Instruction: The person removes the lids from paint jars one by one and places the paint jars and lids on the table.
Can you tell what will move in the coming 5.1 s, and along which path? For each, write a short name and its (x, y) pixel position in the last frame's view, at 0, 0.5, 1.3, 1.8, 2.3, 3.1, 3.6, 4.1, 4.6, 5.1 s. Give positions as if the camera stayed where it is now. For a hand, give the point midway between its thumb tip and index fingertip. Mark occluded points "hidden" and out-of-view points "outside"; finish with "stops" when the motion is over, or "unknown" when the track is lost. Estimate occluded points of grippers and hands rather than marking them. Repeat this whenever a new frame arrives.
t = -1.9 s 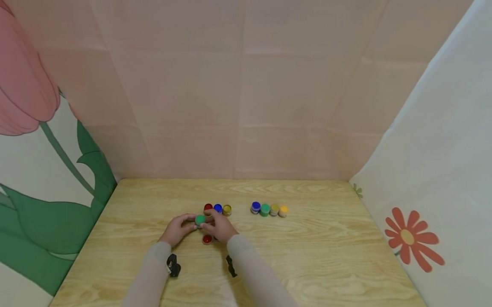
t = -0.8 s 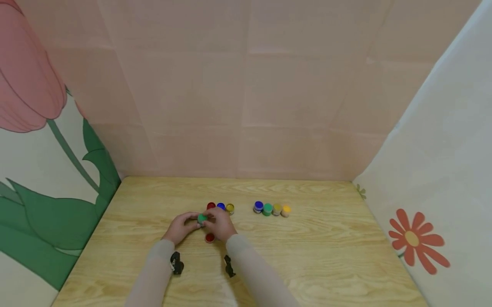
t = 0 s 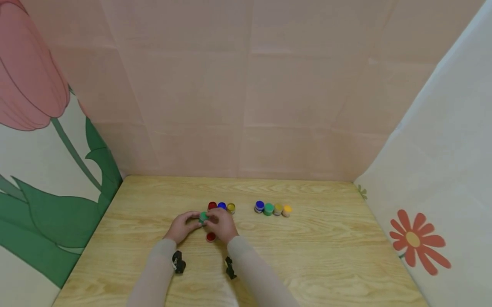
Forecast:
green paint jar: (202, 222) (201, 218) (200, 212) (201, 208) stops
green jar lid: (203, 217) (203, 216) (207, 220) (199, 234) (199, 238) stops
right hand: (217, 218) (215, 217) (221, 215) (213, 228) (211, 235) (211, 234) (242, 222) (273, 206) stops

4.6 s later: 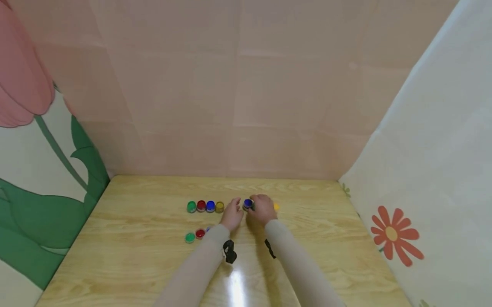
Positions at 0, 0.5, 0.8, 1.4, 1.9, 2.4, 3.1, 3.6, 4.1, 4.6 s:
dark blue paint jar: (248, 205) (246, 207) (244, 211) (247, 216) stops
left hand: (254, 204) (255, 206) (252, 209) (257, 213) stops
right hand: (262, 204) (260, 207) (257, 210) (262, 218) stops

